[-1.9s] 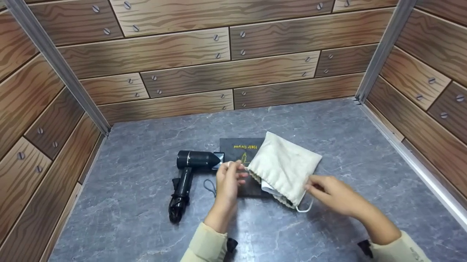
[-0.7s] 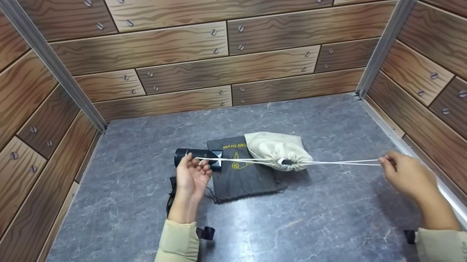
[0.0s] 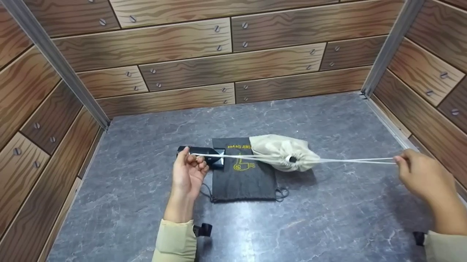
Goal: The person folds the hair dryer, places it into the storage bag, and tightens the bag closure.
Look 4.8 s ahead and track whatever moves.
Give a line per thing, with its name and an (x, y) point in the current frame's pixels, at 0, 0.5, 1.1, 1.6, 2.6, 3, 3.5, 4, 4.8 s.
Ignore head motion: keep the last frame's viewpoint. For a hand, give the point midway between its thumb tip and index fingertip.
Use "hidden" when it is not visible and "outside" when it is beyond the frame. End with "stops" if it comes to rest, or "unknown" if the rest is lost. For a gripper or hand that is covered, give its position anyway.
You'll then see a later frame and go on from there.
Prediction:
cream drawstring pouch: (285, 152) (286, 157) (286, 169) (281, 168) (277, 165) (275, 164) (279, 163) (278, 162) (279, 170)
left hand: (196, 158) (194, 160) (218, 162) (228, 161) (224, 163) (227, 163) (222, 157) (193, 161) (181, 173)
right hand: (397, 160) (401, 168) (361, 179) (303, 195) (300, 197) (300, 194) (303, 193) (304, 193) (279, 164)

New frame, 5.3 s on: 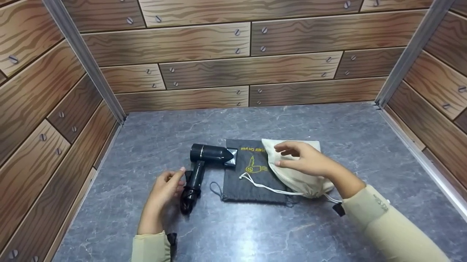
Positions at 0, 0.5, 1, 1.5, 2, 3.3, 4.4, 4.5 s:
left hand: (191, 175) (192, 176) (195, 177) (198, 183) stops
right hand: (281, 158) (272, 157) (266, 157) (258, 160) (253, 159) (237, 151) (232, 153) (231, 153)

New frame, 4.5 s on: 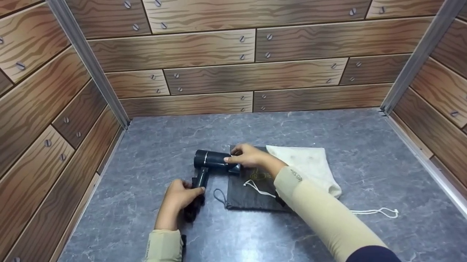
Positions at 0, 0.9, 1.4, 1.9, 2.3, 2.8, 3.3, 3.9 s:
dark folding hair dryer: (207, 170) (211, 169) (221, 168) (231, 167) (243, 171) (251, 171) (256, 176) (259, 182)
left hand: (205, 190) (208, 188) (216, 186) (222, 184) (231, 187) (239, 190) (247, 196) (251, 197)
right hand: (235, 160) (237, 161) (243, 161) (253, 163) (264, 170) (271, 170) (275, 172) (276, 180)

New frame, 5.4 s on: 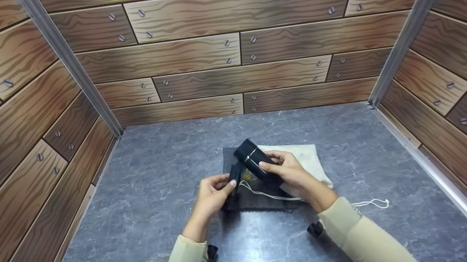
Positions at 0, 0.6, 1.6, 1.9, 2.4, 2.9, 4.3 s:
dark folding hair dryer: (250, 171) (248, 170) (252, 172) (255, 169) (267, 161) (266, 169) (267, 205)
dark gray hair dryer storage bag: (255, 182) (255, 182) (255, 182) (255, 182) (255, 182) (248, 179) (248, 171)
left hand: (242, 180) (239, 175) (247, 176) (246, 175) (245, 195) (247, 209) (250, 196)
right hand: (262, 163) (261, 161) (266, 170) (272, 164) (280, 158) (281, 165) (279, 195)

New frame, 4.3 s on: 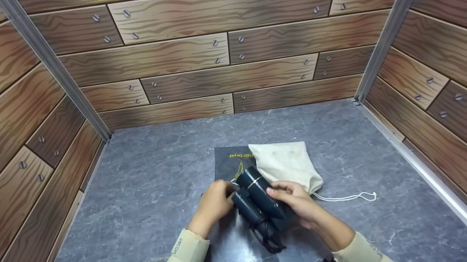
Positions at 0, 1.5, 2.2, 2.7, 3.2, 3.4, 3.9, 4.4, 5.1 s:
left hand: (243, 195) (247, 182) (252, 181) (251, 183) (253, 183) (254, 183) (256, 184) (257, 185) (260, 187)
right hand: (271, 192) (266, 201) (265, 194) (267, 191) (269, 191) (268, 191) (268, 190) (268, 187) (266, 183)

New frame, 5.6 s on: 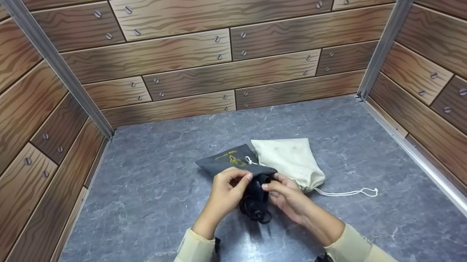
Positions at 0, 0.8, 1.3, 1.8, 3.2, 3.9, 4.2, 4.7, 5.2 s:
dark folding hair dryer: (255, 193) (257, 189) (257, 190) (258, 187) (254, 180) (253, 178) (254, 177) (256, 181) (256, 182)
dark gray hair dryer storage bag: (236, 166) (235, 166) (236, 162) (238, 162) (242, 164) (247, 165) (247, 165) (250, 167) (252, 167)
left hand: (259, 178) (252, 173) (255, 177) (255, 177) (247, 172) (243, 169) stops
right hand: (270, 182) (270, 188) (270, 186) (268, 179) (269, 179) (268, 191) (268, 193) (272, 200) (273, 198)

